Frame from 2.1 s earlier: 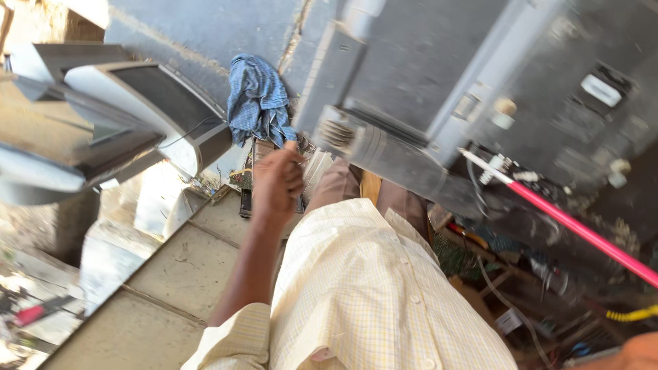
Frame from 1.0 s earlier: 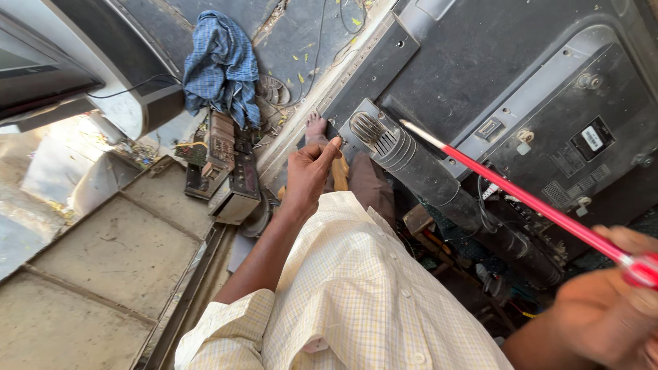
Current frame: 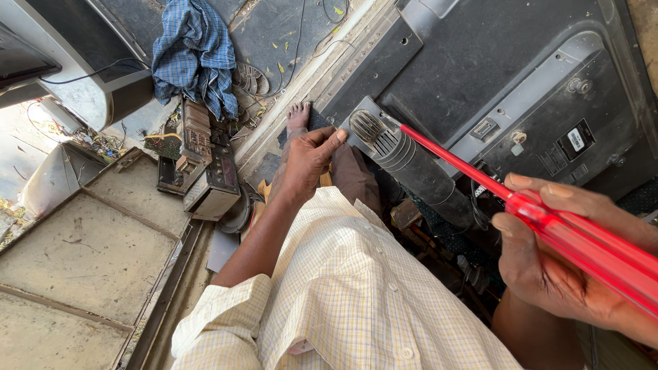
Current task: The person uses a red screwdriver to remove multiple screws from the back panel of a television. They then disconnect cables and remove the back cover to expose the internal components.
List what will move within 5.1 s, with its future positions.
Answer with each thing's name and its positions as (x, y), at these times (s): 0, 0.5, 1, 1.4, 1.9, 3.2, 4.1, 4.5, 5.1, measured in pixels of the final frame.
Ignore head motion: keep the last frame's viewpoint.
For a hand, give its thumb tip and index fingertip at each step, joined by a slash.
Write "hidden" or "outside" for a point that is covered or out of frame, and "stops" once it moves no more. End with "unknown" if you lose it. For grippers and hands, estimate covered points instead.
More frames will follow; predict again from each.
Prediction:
red screwdriver: (519, 202) (499, 227) (536, 199) (565, 185) (579, 171) (533, 253) (511, 237) (493, 220) (505, 220)
left hand: (346, 132)/(344, 130) (349, 134)/(352, 134) (351, 132)/(354, 129) (352, 130)/(354, 127) (354, 131)/(355, 128) (357, 134)/(359, 135) (416, 157)/(431, 121) (415, 152)/(412, 140) (416, 153)/(411, 140)
right hand: (502, 218)/(515, 205) (499, 274)/(537, 206) (532, 208)/(598, 179) (570, 183)/(608, 160) (597, 182)/(621, 152) (525, 280)/outside (497, 282)/(589, 297) (415, 206)/(455, 176) (424, 173)/(459, 147)

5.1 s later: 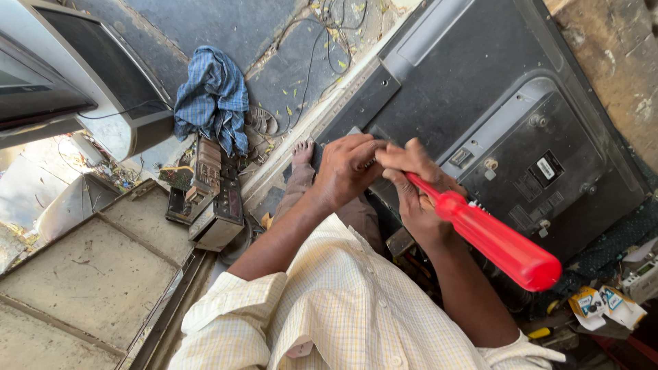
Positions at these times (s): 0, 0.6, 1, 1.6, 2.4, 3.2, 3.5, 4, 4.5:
red screwdriver: (450, 206) (457, 202) (465, 206) (458, 202) (501, 210) (489, 193) (487, 182) (478, 182) (458, 188)
left hand: (388, 164)/(382, 152) (375, 163)/(367, 139) (312, 144)/(327, 155) (314, 142)/(329, 152) (319, 147)/(336, 155) (332, 153)/(342, 158) stops
right hand: (385, 170)/(407, 145) (387, 165)/(401, 155) (394, 165)/(409, 146) (387, 160)/(390, 151) (427, 169)/(444, 147) (415, 160)/(429, 142) (411, 156)/(423, 137) (404, 155)/(408, 146) (390, 161)/(407, 151)

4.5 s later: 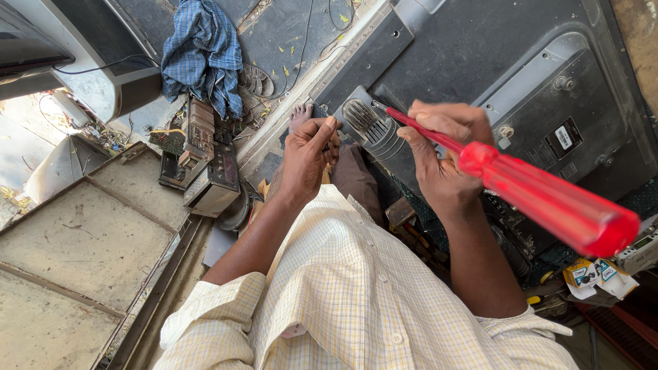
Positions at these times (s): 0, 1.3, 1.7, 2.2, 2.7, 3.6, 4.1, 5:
red screwdriver: (478, 159) (481, 167) (499, 166) (545, 178) (596, 270) outside (638, 290) (628, 302)
left hand: (334, 114)/(344, 119) (333, 107)/(342, 115) (333, 109)/(342, 117) (338, 115)/(350, 119) (364, 145)/(377, 142) (396, 179)/(408, 186) (444, 167)/(457, 175) (490, 213)/(483, 217)
right hand: (403, 128)/(424, 116) (408, 127)/(429, 107) (426, 131)/(448, 102) (452, 134)/(490, 107) (485, 208)/(538, 191) (655, 312)/outside (620, 298)/(646, 297) (634, 351)/(609, 344)

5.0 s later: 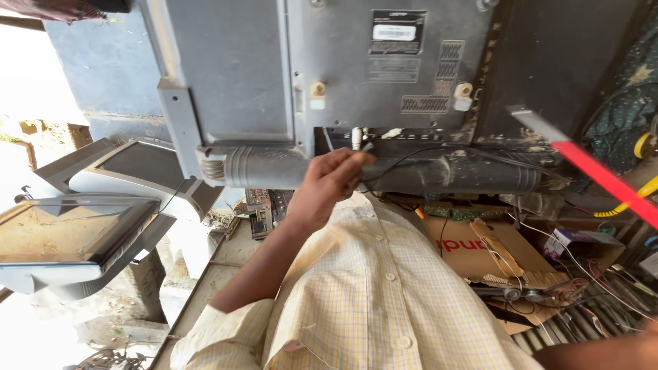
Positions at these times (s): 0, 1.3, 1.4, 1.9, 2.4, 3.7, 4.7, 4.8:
red screwdriver: (607, 180) (393, 274) (364, 277) (292, 290) (313, 280) (375, 253) (401, 256) (397, 258)
left hand: (360, 158)/(374, 161) (318, 157)/(335, 150) (313, 158)/(329, 150) (317, 178)/(305, 142) (317, 181)/(312, 162) (305, 148)/(302, 131) (313, 143)/(310, 131) (312, 142)/(310, 132)
right hand: (639, 269)/(590, 268) (385, 303)/(417, 279) (370, 324)/(387, 303) (350, 324)/outside (295, 263)/(298, 248) (302, 188)/(300, 166) (328, 193)/(329, 172) (317, 198)/(320, 184)

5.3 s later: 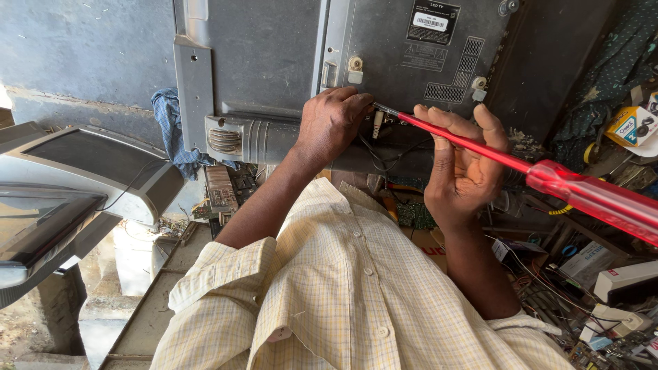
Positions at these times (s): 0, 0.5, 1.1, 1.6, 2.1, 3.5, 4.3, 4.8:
red screwdriver: (543, 176) (619, 213) (613, 220) (610, 219) (615, 220) (595, 206) (586, 195) (594, 197)
left hand: (375, 101)/(373, 92) (376, 113)/(370, 120) (381, 138)/(391, 138) (408, 136)/(406, 139) (430, 142)/(426, 135) (475, 154)/(488, 132) (476, 147)/(470, 138) (444, 128)/(447, 118)
right hand: (441, 134)/(480, 104) (523, 153)/(564, 149) (524, 163)/(560, 159) (516, 160)/(551, 158) (525, 161)/(557, 162) (626, 246)/outside (505, 149)/(529, 141) (511, 158)/(539, 145)

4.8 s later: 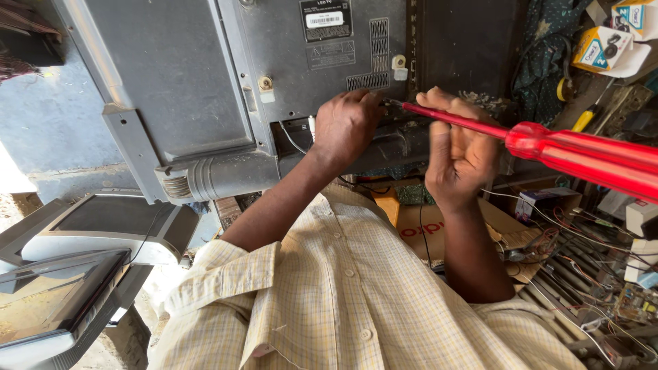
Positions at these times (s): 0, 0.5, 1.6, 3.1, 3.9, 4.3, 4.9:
red screwdriver: (524, 140) (530, 153) (622, 166) (583, 148) (570, 123) (559, 123) (580, 110)
left hand: (379, 104)/(380, 94) (375, 103)/(381, 96) (402, 107)/(400, 83) (345, 104)/(362, 114) (445, 100)/(442, 82) (443, 99)/(440, 81) (392, 78)/(389, 67)
right hand: (435, 121)/(451, 101) (442, 117)/(469, 93) (542, 143)/(609, 136) (494, 106)/(538, 104) (557, 136)/(640, 122) (596, 142)/outside (624, 133)/outside

